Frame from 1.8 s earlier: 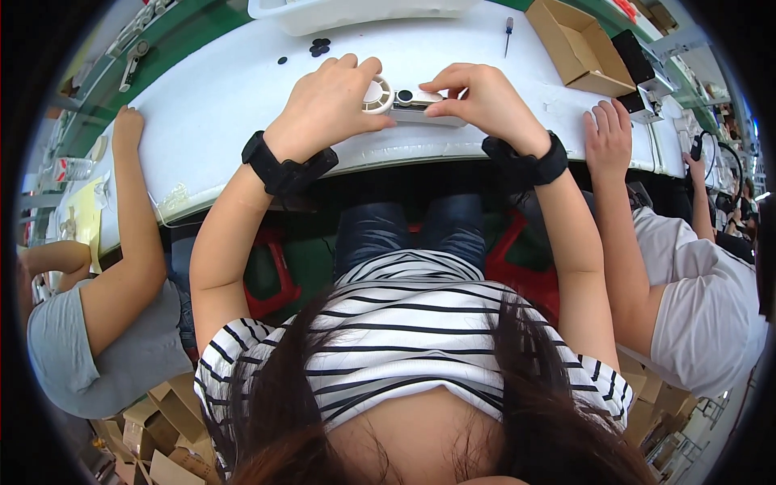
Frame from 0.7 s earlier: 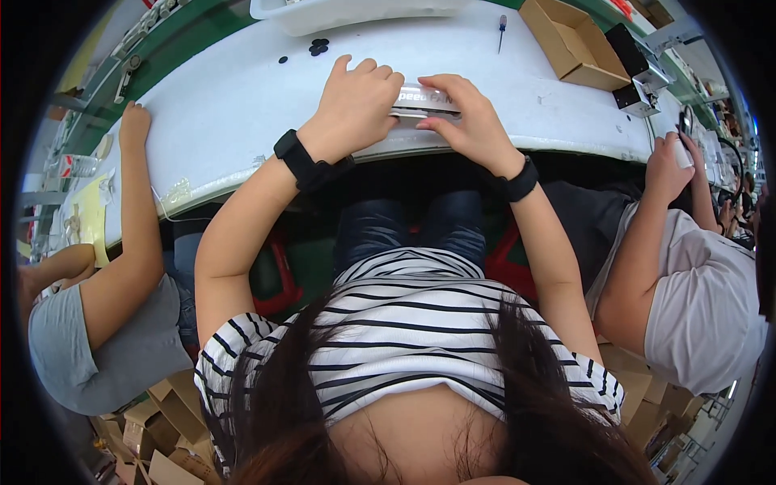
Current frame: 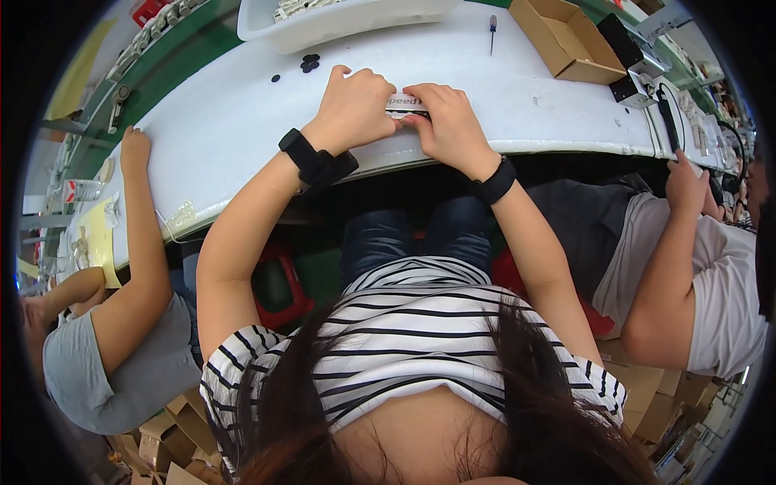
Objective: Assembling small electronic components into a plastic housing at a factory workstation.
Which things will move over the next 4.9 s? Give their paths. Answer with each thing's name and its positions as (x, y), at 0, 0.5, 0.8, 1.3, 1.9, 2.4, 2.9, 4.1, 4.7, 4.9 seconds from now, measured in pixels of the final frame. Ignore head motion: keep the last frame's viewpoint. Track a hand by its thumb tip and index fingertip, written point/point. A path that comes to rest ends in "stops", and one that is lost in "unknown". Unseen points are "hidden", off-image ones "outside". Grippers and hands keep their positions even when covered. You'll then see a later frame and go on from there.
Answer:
white handheld fan: (400, 105) (395, 93) (406, 96) (368, 70) (209, 92) (216, 104) (216, 104) hidden hidden hidden
white cover plate with black button: (400, 116) (402, 101) (408, 100) (384, 87) (288, 93) (210, 111) (210, 111) hidden hidden hidden
translucent plastic bin of parts: (346, 17) (346, 17) (346, 17) (346, 17) (346, 17) (346, 17) (346, 17) (346, 17) (346, 17) outside
left hand: (388, 122)/(386, 98) (389, 111)/(384, 91) (381, 110)/(384, 88) (345, 71)/(289, 63) (223, 95)/(198, 83) (207, 97)/(168, 91) (308, 75)/(298, 77) (335, 149)/(310, 104) (288, 31)/(277, 4) (298, 53)/(295, 37)
right hand: (414, 117)/(407, 92) (410, 108)/(406, 85) (406, 106)/(406, 83) (389, 108)/(407, 74) (447, 107)/(460, 73) (481, 111)/(483, 114) (474, 111)/(481, 124) (452, 110)/(455, 94) (454, 109)/(457, 92) (467, 99)/(468, 82)

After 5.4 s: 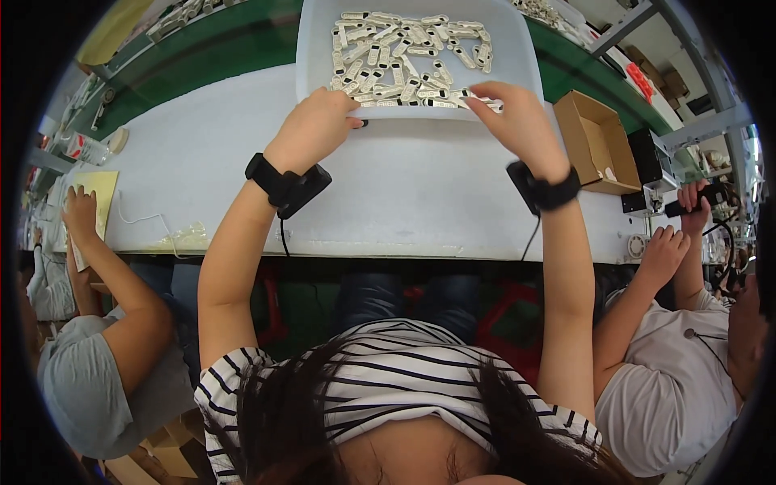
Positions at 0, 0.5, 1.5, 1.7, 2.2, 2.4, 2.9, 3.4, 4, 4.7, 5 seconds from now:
white cover plate with black button: hidden hidden (520, 122) (517, 185) (494, 201) (495, 200) (494, 201) (490, 207) (489, 201) (498, 203) (490, 204)
left hand: (355, 120)/(355, 108) (354, 113)/(353, 100) (357, 88)/(355, 71) (350, 91)/(347, 64) unknown
right hand: (472, 101)/(476, 92) (440, 90)/(445, 85) (530, 124)/(532, 96) (517, 188)/(519, 164) (483, 206)/(485, 183) (483, 205)/(486, 183) (481, 210)/(485, 189) (479, 208)/(483, 188) (486, 202)/(493, 186) (490, 202)/(496, 192) (481, 205)/(488, 195)

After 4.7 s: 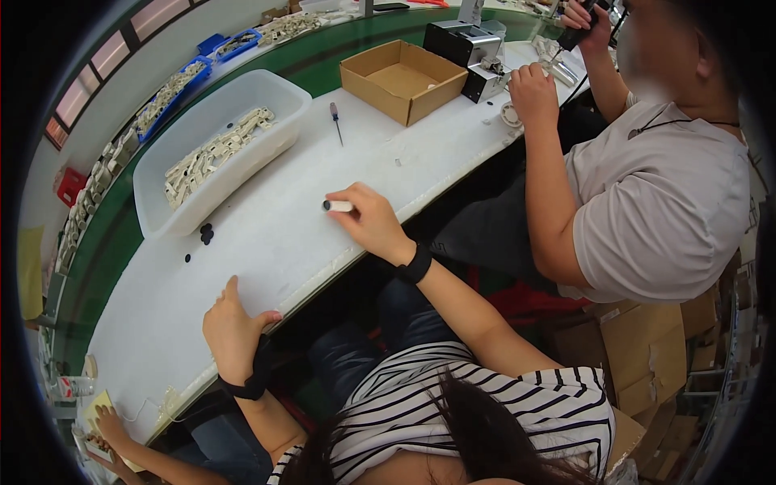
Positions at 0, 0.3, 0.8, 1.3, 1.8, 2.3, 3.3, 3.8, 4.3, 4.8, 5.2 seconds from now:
white cover plate with black button: (338, 206) (333, 213) (332, 213) (333, 210) (336, 210) (327, 226) (456, 235) (359, 219) (346, 182) (358, 225) (357, 239)
white handheld fan: hidden hidden hidden hidden hidden (446, 152) (442, 144) (293, 234) (300, 233) (302, 236) (294, 249)
left hand: (275, 318)/(234, 286) (273, 317)/(229, 280) (276, 316)/(231, 281) (275, 314)/(228, 285) (274, 314)/(232, 295) (274, 312)/(233, 296) (441, 170)/(413, 150) (277, 260)/(270, 216) (276, 253)/(275, 212) (264, 229)/(284, 190) (258, 227)/(287, 190)
right hand: (331, 212)/(329, 200) (327, 220)/(327, 208) (325, 220)/(326, 209) (325, 218)/(326, 206) (329, 218)/(329, 205) (326, 235)/(322, 220) (446, 248)/(451, 224) (361, 227)/(356, 208) (345, 193)/(340, 176) (355, 237)/(357, 220) (354, 250)/(360, 234)

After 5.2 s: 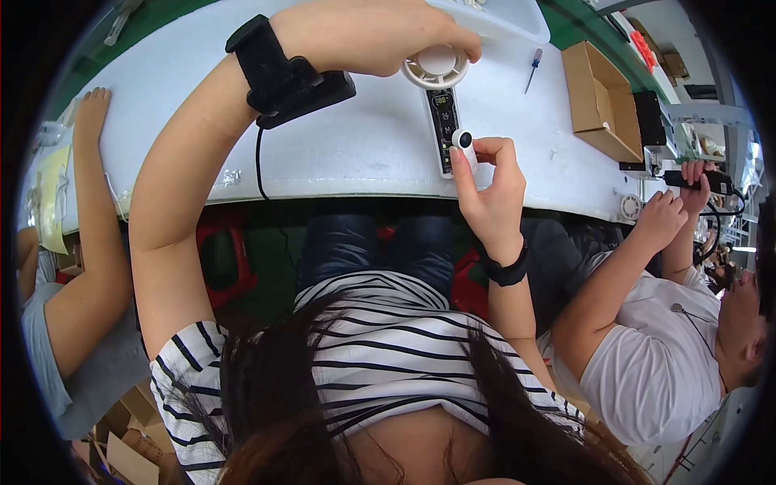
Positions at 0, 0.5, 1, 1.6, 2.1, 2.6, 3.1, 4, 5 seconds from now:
white cover plate with black button: (464, 148) (426, 119) (415, 119) (414, 119) (412, 123) (400, 141) (399, 136) (395, 102) (253, 63)
white handheld fan: (440, 102) (398, 120) (391, 132) (414, 135) (422, 146) (420, 141) (416, 138) (418, 108) (193, 42)
left hand: (403, 47)/(468, 48) (323, 115)/(377, 76) (329, 132)/(366, 84) (397, 131)/(415, 104) (404, 129)/(415, 110) (390, 143)/(401, 109) (393, 134)/(392, 107) (382, 106)/(390, 76) (199, 42)/(182, 37)
right hand: (453, 154)/(471, 146) (422, 120)/(431, 104) (412, 128)/(421, 113) (434, 130)/(444, 126) (430, 135)/(438, 120) (415, 154)/(429, 114) (418, 142)/(426, 116) (404, 124)/(417, 101) (505, 174)/(530, 148)

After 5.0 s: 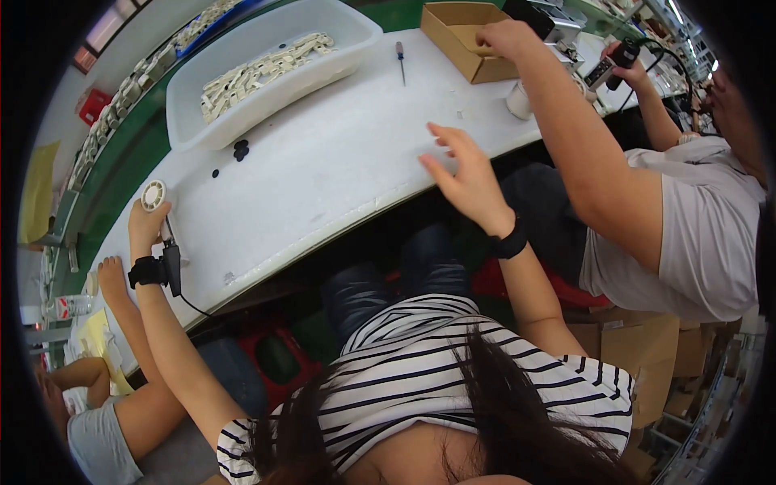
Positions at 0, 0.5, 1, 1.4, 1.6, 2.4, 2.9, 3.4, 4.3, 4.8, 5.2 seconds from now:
white cover plate with black button: (206, 203) (162, 223) (162, 223) (162, 223) hidden hidden hidden hidden hidden hidden hidden
white handheld fan: (521, 99) (521, 99) (450, 114) (385, 133) (301, 165) (272, 177) (256, 173) (233, 190) (231, 218) (231, 229) (228, 234)
small screwdriver: (401, 61) (401, 61) (401, 61) (401, 61) (401, 61) (401, 61) (401, 61) (401, 61) (410, 68) (278, 153) (269, 159)
left hand: (165, 204)/(151, 206) (150, 194)/(121, 195) (145, 215)/(120, 209) (303, 188)/(280, 155) (340, 168)/(314, 135) (289, 196)/(299, 146) (290, 195)/(299, 148) (286, 197)/(297, 153) (287, 194)/(302, 153) (296, 195)/(302, 151) (295, 195)/(301, 156)
right hand: (423, 163)/(428, 128) (420, 60)/(417, 54) (488, 135)/(494, 129) (373, 152)/(414, 118) (321, 192)/(346, 139) (359, 171)/(363, 142) (360, 176)/(364, 146) (401, 60)/(420, 70) (408, 51)/(423, 58) (316, 108)/(317, 100) (299, 123)/(307, 114)

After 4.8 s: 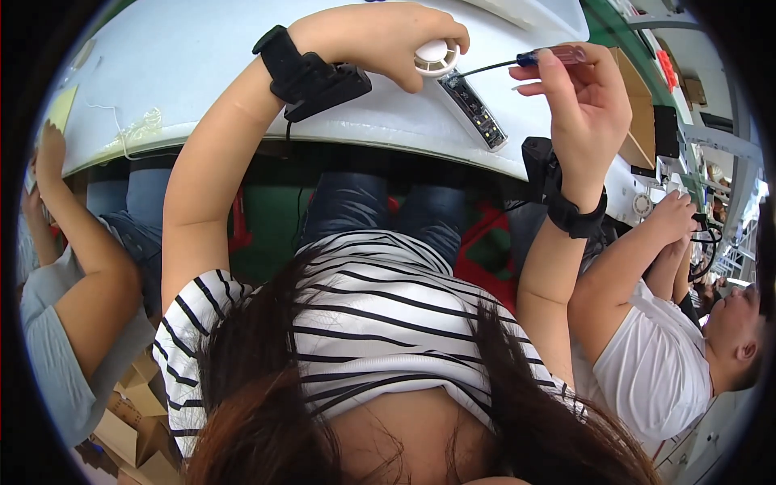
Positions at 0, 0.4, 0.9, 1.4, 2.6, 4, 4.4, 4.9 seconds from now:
small screwdriver: (521, 61) (487, 49) (483, 42) (467, 41) (443, 44) stops
left hand: (417, 83)/(454, 51) (416, 83)/(450, 54) (417, 82)/(452, 51) (416, 83)/(446, 57) (408, 82)/(412, 59) (414, 81)/(432, 54) (417, 78)/(437, 47) (418, 80)/(428, 53)
right hand: (547, 53)/(548, 46) (514, 40)/(521, 40) (501, 33)/(504, 20) (483, 30)/(483, 22) (454, 9)/(458, 5) (463, 13)/(467, 5) (460, 15)/(465, 7) (453, 6)/(459, 1)

